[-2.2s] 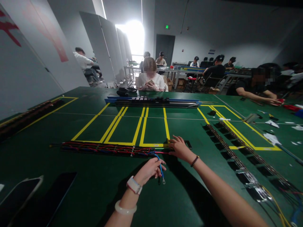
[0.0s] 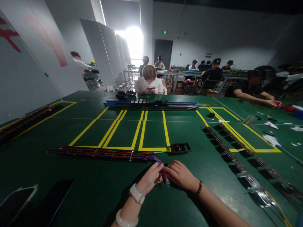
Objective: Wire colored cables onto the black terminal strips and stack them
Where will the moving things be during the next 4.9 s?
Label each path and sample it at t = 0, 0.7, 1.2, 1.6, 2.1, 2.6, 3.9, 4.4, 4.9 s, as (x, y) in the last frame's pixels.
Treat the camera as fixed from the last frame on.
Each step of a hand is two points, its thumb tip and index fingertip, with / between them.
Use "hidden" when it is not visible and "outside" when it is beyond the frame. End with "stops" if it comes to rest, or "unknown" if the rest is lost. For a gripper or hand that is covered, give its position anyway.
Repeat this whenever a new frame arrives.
small black plastic housing: (180, 149) (180, 149) (180, 149) (180, 149) (180, 149) (186, 148) hidden (190, 159) (185, 152)
left hand: (165, 163)/(162, 168) (163, 165)/(163, 168) (164, 164)/(163, 169) (160, 168)/(159, 174) (160, 163)/(160, 167) (161, 163)/(162, 169) (166, 168)/(163, 171) (165, 164)/(163, 172) (165, 163)/(163, 172)
right hand: (169, 175)/(163, 169) (144, 148)/(146, 151) (169, 158)/(165, 151) (170, 158)/(164, 152) (153, 159)/(150, 150) (170, 154)/(169, 147) (166, 170)/(169, 170) (168, 151)/(169, 151) (168, 152)/(166, 149)

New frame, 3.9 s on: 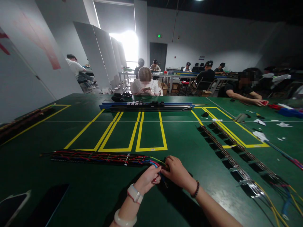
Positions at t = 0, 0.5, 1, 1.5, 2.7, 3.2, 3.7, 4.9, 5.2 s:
black terminal strip with red and blue wires: (100, 157) (102, 156) (102, 156) (102, 156) (101, 155) (102, 155) (102, 155) (107, 156) (106, 157)
small black plastic housing: hidden (185, 157) (181, 150) (178, 151) stops
right hand: (162, 169)/(166, 168) (164, 150)/(165, 150) (164, 151)/(163, 148) (165, 175)/(158, 170) (141, 158)/(141, 160) (153, 162)/(151, 161) (160, 162)/(157, 157) (157, 172)/(157, 164) (158, 172)/(155, 163)

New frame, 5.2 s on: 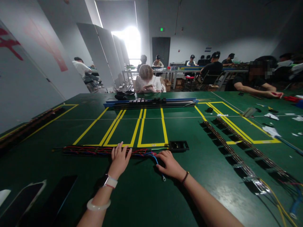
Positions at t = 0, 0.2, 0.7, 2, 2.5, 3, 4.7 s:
black terminal strip with red and blue wires: (108, 151) (108, 151) (110, 150) (136, 122) stops
left hand: (131, 151)/(129, 147) (133, 154)/(130, 147) (134, 154)/(134, 145) (158, 123)/(157, 121) (159, 121)/(158, 119) (160, 125)/(159, 119) (141, 156)/(146, 155)
right hand: (157, 166)/(155, 158) (158, 164)/(155, 158) (160, 161)/(155, 156) (167, 152)/(165, 151) stops

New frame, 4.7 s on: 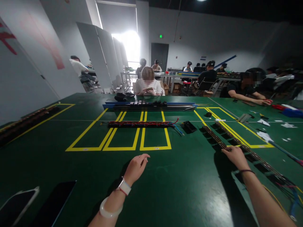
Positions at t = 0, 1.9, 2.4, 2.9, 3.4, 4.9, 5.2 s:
black terminal strip with yellow wires: hidden (118, 163) (118, 163) (118, 163) (117, 161) (106, 163) (107, 162)

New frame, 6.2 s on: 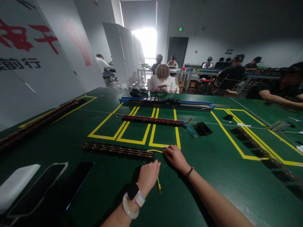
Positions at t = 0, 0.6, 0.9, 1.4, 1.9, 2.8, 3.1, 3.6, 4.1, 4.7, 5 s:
left hand: (162, 164)/(159, 170) (162, 160)/(162, 168) (162, 160)/(164, 162) (158, 156)/(160, 164) (159, 157)/(162, 163) (161, 160)/(164, 165) (161, 159)/(162, 164) (159, 162)/(158, 168) (162, 163)/(160, 170) (162, 161)/(161, 168) (162, 161)/(162, 167)
right hand: (165, 153)/(163, 152) (161, 161)/(160, 156) (163, 157)/(160, 156) (160, 167)/(155, 160) (161, 166)/(162, 164) (164, 160)/(160, 155) (164, 159)/(160, 155) (164, 157)/(161, 154) (160, 163)/(158, 153) (161, 161)/(158, 160) (161, 161)/(158, 159)

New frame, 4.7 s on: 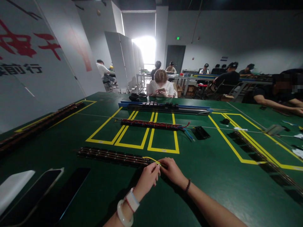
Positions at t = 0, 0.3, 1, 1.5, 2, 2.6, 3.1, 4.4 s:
left hand: (160, 166)/(159, 173) (161, 166)/(160, 171) (156, 164)/(157, 166) stops

